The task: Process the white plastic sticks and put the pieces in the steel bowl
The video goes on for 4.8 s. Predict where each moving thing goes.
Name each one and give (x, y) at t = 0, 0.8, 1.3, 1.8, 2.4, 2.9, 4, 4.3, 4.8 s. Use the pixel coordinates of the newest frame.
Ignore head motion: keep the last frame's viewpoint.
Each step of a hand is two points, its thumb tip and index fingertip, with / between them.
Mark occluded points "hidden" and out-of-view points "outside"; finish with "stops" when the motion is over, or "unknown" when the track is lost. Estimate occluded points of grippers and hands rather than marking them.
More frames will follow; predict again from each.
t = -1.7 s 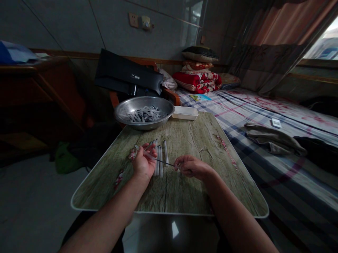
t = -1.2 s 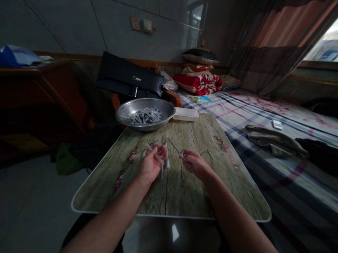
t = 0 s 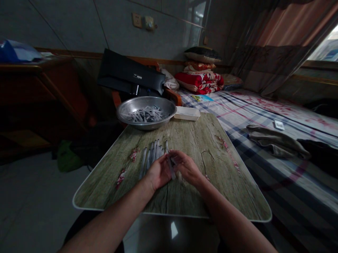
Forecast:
white plastic pen barrel: (167, 148) (167, 148) (172, 154) (174, 151) (171, 155) (167, 155) (169, 153) stops
left hand: (168, 155)/(172, 153) (145, 93)/(151, 96) (165, 145)/(162, 140) (175, 149)/(175, 148) (173, 154)/(176, 160) (172, 153)/(174, 160) (171, 151)/(173, 156) (172, 152)/(172, 153) (169, 149)/(170, 152)
right hand: (179, 166)/(169, 155) (169, 172)/(164, 163) (180, 163)/(176, 158) (178, 164)/(173, 160) (174, 161)/(173, 168) (171, 161)/(164, 167) (173, 159)/(172, 165) (175, 158)/(173, 165) (171, 162)/(165, 161)

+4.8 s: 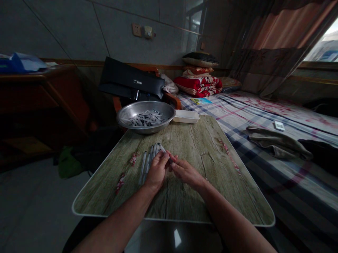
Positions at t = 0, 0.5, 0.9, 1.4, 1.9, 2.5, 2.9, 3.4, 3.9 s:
white plastic pen barrel: (167, 156) (165, 164) (163, 169) (168, 159) (164, 157) stops
left hand: (168, 152)/(169, 155) (171, 157)/(168, 152) (172, 164)/(172, 161) (176, 160)/(176, 156) (169, 154)/(171, 155) stops
right hand: (170, 165)/(165, 165) (183, 160)/(182, 158) (180, 153)/(184, 166) (182, 151)/(186, 162) (181, 152)/(181, 164) (178, 156)/(180, 163) (177, 157)/(179, 162) (177, 159)/(179, 157) (181, 153)/(179, 160)

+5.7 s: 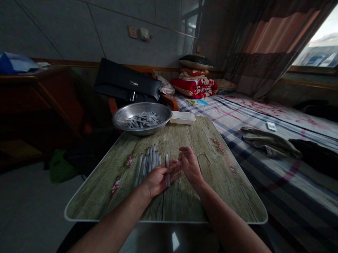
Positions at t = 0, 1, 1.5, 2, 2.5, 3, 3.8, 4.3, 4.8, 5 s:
white plastic pen barrel: (167, 170) (164, 145) hidden hidden hidden hidden hidden hidden hidden hidden
white plastic pen barrel: (160, 160) (160, 160) (160, 160) (160, 160) (164, 161) (169, 164) (171, 161) (167, 163) stops
left hand: (174, 169)/(175, 161) (167, 141)/(166, 135) (151, 126)/(149, 123) (156, 163)/(155, 164) (171, 168)/(165, 167) (172, 163)/(169, 165) (174, 155)/(177, 157) (168, 157)/(171, 164) stops
right hand: (182, 156)/(179, 151) (186, 153)/(183, 155) (183, 154)/(180, 156) (185, 158)/(180, 156) (184, 159)/(179, 158) (181, 158)/(178, 156) (173, 164)/(171, 165) (169, 166)/(167, 172) stops

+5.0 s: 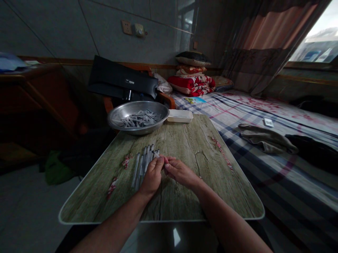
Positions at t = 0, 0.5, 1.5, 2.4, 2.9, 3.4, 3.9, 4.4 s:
white plastic pen barrel: (163, 161) (163, 162) (162, 173) (159, 157) (158, 157) (158, 157) stops
left hand: (164, 156)/(167, 164) (164, 156)/(167, 164) (170, 160)/(174, 163) (163, 154)/(165, 155) stops
right hand: (165, 164)/(165, 174) (167, 165)/(166, 173) (175, 155)/(180, 163) (174, 153)/(175, 159) (174, 153)/(176, 163) (174, 154)/(177, 163) (171, 157)/(175, 162) (173, 158)/(175, 157)

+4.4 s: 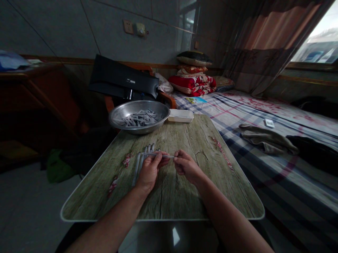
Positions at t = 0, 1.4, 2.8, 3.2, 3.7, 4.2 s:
white plastic pen barrel: (157, 155) (145, 157) (168, 171) (167, 170) (155, 132) hidden
left hand: (163, 153)/(164, 154) (144, 154)/(146, 154) (168, 161)/(172, 159) (168, 163)/(171, 160) (156, 126)/(156, 122) (150, 130)/(145, 125)
right hand: (174, 157)/(176, 157) (187, 159)/(191, 160) (174, 156)/(168, 162) (184, 149)/(175, 155) (188, 145)/(183, 150) (183, 148)/(181, 151)

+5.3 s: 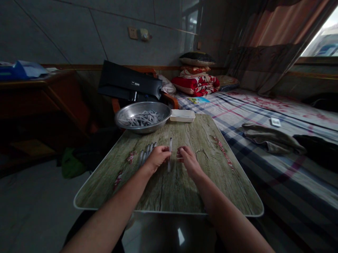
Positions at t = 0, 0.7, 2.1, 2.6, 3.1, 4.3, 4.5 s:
white plastic pen barrel: (170, 154) (167, 152) (161, 161) (157, 153) stops
left hand: (172, 154)/(172, 152) (171, 147)/(173, 153) (169, 158)/(174, 157) (166, 153)/(168, 152) (164, 151)/(166, 152) stops
right hand: (179, 148)/(178, 151) (170, 157)/(171, 163) (177, 149)/(181, 158) (175, 150)/(178, 158) unknown

